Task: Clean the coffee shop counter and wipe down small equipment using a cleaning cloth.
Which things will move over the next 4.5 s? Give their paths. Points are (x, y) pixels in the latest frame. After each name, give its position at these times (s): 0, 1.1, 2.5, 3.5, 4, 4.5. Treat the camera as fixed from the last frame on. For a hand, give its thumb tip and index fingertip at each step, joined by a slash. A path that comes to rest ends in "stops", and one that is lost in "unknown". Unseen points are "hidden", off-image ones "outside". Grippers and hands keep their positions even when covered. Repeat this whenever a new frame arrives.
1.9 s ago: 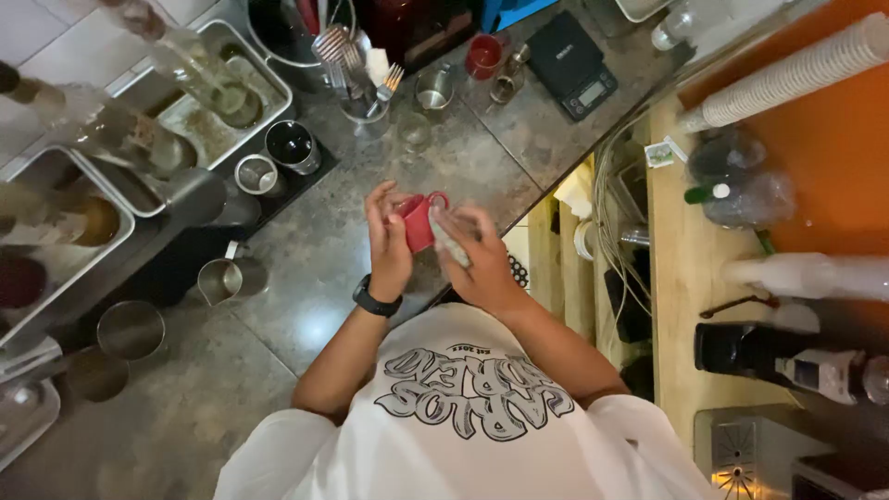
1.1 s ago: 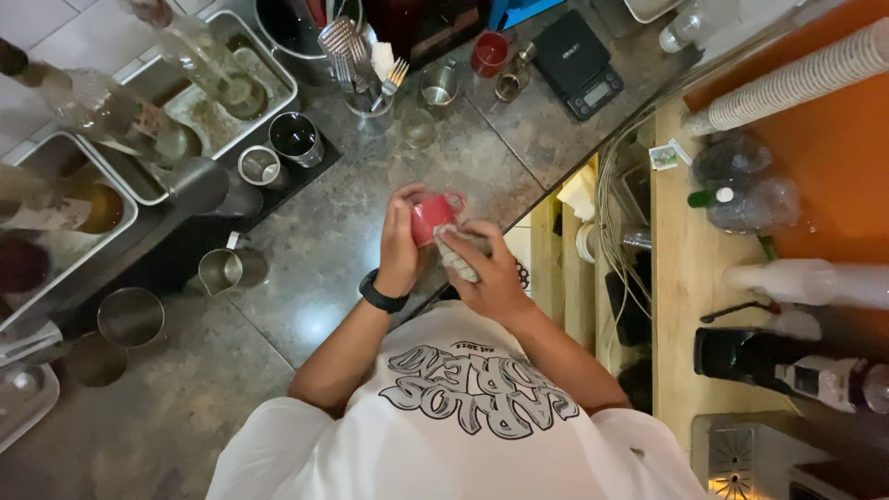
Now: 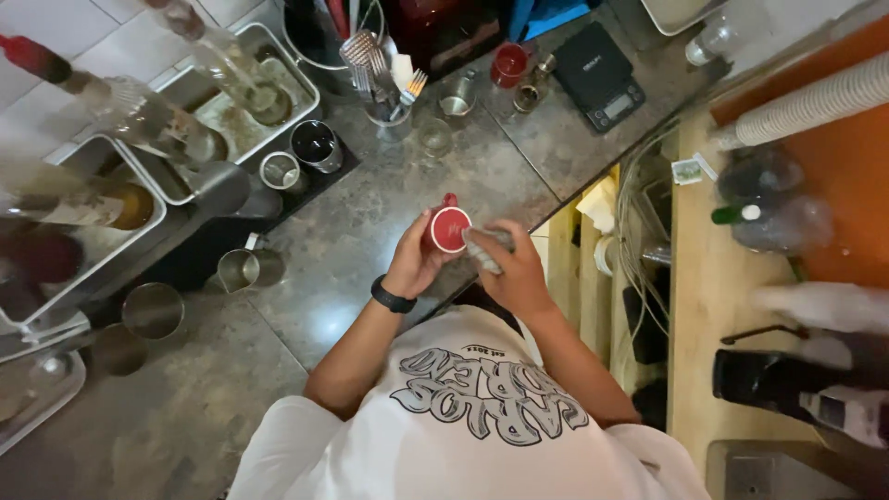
small red ceramic cup: (447, 229) (443, 235) (456, 230) (460, 246) (465, 243) (467, 249)
grey-green checked cleaning cloth: (485, 250) (467, 266) (470, 251) (490, 239) (511, 247) (515, 249)
left hand: (426, 210)/(444, 209) (424, 208)/(441, 216) (441, 201)/(454, 215) (448, 209)/(456, 215) (456, 232)/(466, 220) (468, 245)/(475, 224)
right hand: (478, 256)/(467, 234) (469, 272)/(446, 252) (465, 253)/(458, 235) (480, 238)/(470, 219) (503, 245)/(493, 227) (501, 247)/(496, 236)

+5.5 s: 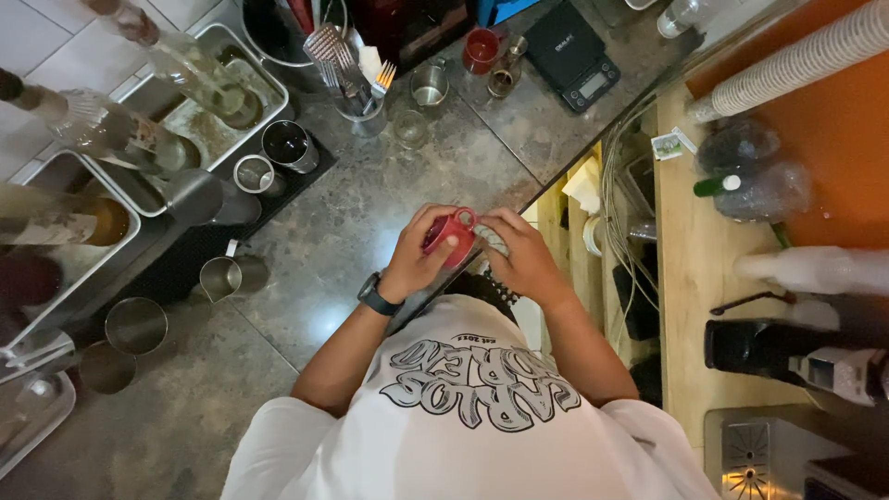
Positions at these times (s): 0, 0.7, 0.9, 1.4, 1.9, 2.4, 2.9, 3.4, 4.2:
small red ceramic cup: (450, 239) (464, 237) (477, 237) (492, 223) (504, 214) (419, 212) (377, 227) (396, 218) (448, 221)
grey-green checked cleaning cloth: (489, 240) (501, 241) (510, 239) (546, 226) (531, 229) (447, 242) (471, 220) (463, 239) (466, 217)
left hand: (457, 236)/(460, 212) (475, 241)/(473, 213) (487, 234)/(487, 210) (485, 205)/(479, 193) (492, 194)/(506, 194) (386, 196)/(410, 196) (351, 208)/(373, 211) (371, 197)/(382, 195) (463, 218)/(441, 200)
right hand: (485, 244)/(476, 224) (500, 261)/(488, 226) (514, 260)/(502, 221) (535, 228)/(530, 202) (518, 232)/(516, 208) (435, 252)/(423, 227) (490, 180)/(479, 182) (474, 269)/(479, 216) (452, 206)/(457, 213)

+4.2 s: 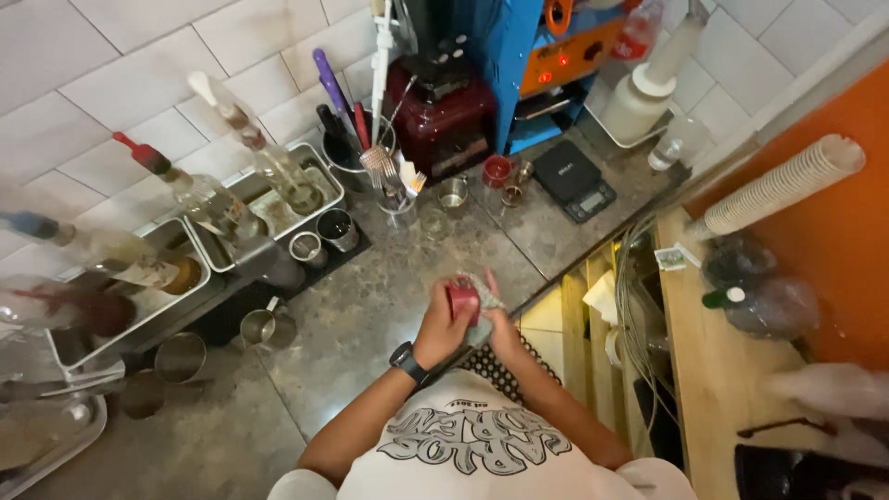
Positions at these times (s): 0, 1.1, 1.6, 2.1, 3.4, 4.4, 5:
small red ceramic cup: (463, 303) (423, 291) (403, 288) (425, 268) (405, 256) (393, 250) (393, 250)
grey-green checked cleaning cloth: (483, 306) (444, 295) (432, 300) (461, 310) (511, 295) (506, 298) (490, 301)
small clear glass: (436, 224) (436, 224) (436, 224) (436, 224) (436, 224) (435, 247) (464, 293)
left hand: (476, 300)/(458, 284) (413, 262)/(421, 271) (401, 259)/(415, 260) (444, 269)/(427, 249) (421, 268)/(398, 243) (455, 258)/(428, 233) (479, 302)/(456, 273)
right hand: (471, 295)/(476, 302) (439, 298)/(437, 282) (420, 313)/(418, 278) (446, 306)/(454, 299) (520, 288)/(509, 285) (521, 281)/(514, 281) (480, 273)/(488, 296)

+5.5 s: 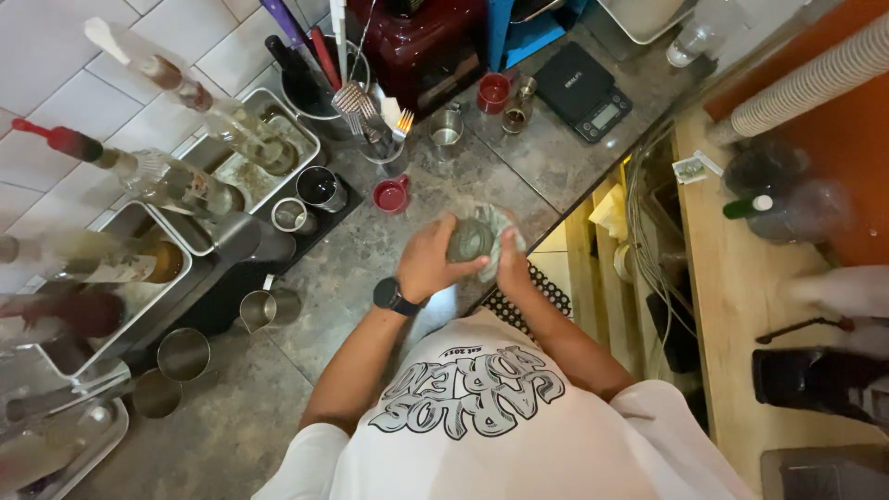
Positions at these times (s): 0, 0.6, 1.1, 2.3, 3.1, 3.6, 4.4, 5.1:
grey-green checked cleaning cloth: (497, 236) (491, 248) (485, 254) (466, 257) (474, 258) (469, 250) (470, 247) (462, 251)
small clear glass: (469, 239) (459, 242) (450, 252) (436, 249) (434, 246) (434, 241) (433, 240) (423, 240)
left hand: (485, 258)/(455, 222) (478, 260)/(452, 219) (465, 271)/(443, 238) (449, 253)/(421, 228) (458, 252)/(422, 229) (459, 254)/(432, 216) (454, 256)/(430, 207) (450, 259)/(418, 205)
right hand: (501, 227)/(500, 223) (466, 222)/(483, 210) (485, 246)/(471, 232) (454, 249)/(443, 247) (458, 245)/(467, 246) (447, 235)/(456, 219) (460, 245)/(455, 211) (460, 253)/(457, 215)

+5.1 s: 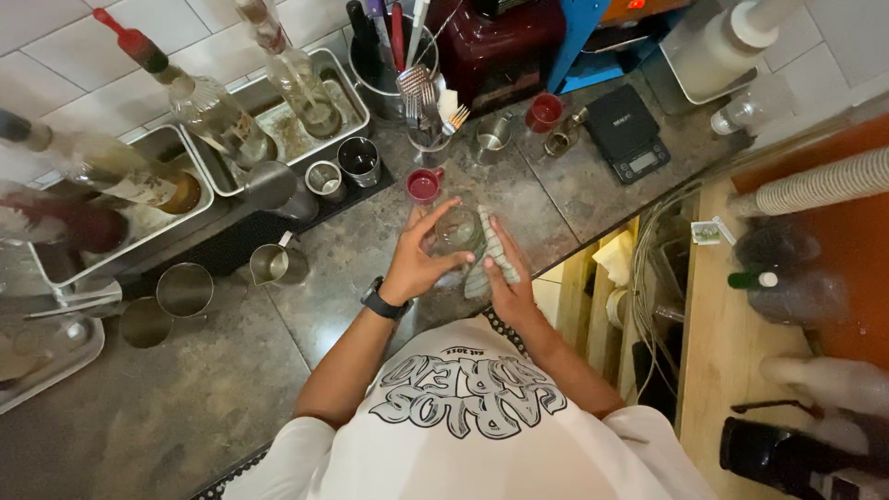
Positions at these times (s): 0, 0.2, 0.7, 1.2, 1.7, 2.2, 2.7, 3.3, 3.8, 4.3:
grey-green checked cleaning cloth: (489, 254) (491, 250) (489, 259) (427, 263) (316, 308) (214, 395) (115, 429) (117, 418) (70, 471) outside
small clear glass: (457, 233) (457, 235) (383, 229) (357, 214) (357, 214) (357, 214) (357, 214) (357, 214) hidden hidden
left hand: (475, 259)/(456, 200) (477, 259)/(460, 204) (403, 235)/(378, 211) (394, 260)/(356, 230) (153, 457)/(116, 465) (92, 478)/(59, 477) (76, 472)/(56, 475) (28, 475)/outside (29, 498)/outside outside
right hand: (487, 255)/(491, 218) (484, 244)/(483, 216) (487, 250)/(483, 224) (406, 295)/(408, 261) (320, 335)/(297, 301) (222, 418)/(199, 386) (120, 457)/(78, 445) (135, 451)/(93, 423) outside/(33, 488) (7, 466)/outside

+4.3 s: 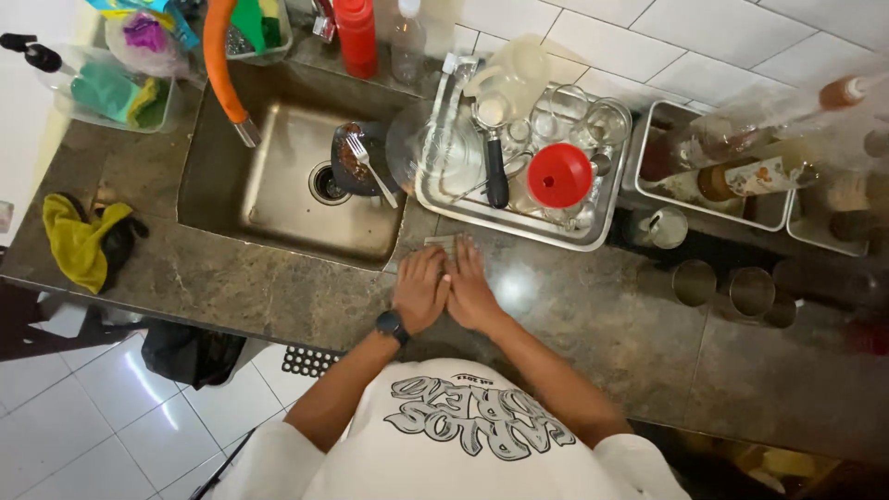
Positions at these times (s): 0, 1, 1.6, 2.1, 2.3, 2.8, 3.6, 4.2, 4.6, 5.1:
grey-green checked cleaning cloth: (444, 256) (425, 247) (456, 261) (464, 277) (430, 260) (436, 262) (450, 255) (437, 264) (463, 268) (446, 262)
left hand: (450, 276)/(445, 257) (442, 267)/(434, 221) (467, 288)/(473, 239) (470, 308)/(486, 263) (438, 296)/(441, 245) (447, 289)/(451, 244) (467, 275)/(467, 233) (451, 295)/(458, 248) (466, 299)/(486, 256) (460, 288)/(469, 243)
right hand: (446, 275)/(442, 252) (509, 295)/(526, 264) (511, 296)/(528, 264) (515, 301)/(529, 271) stops

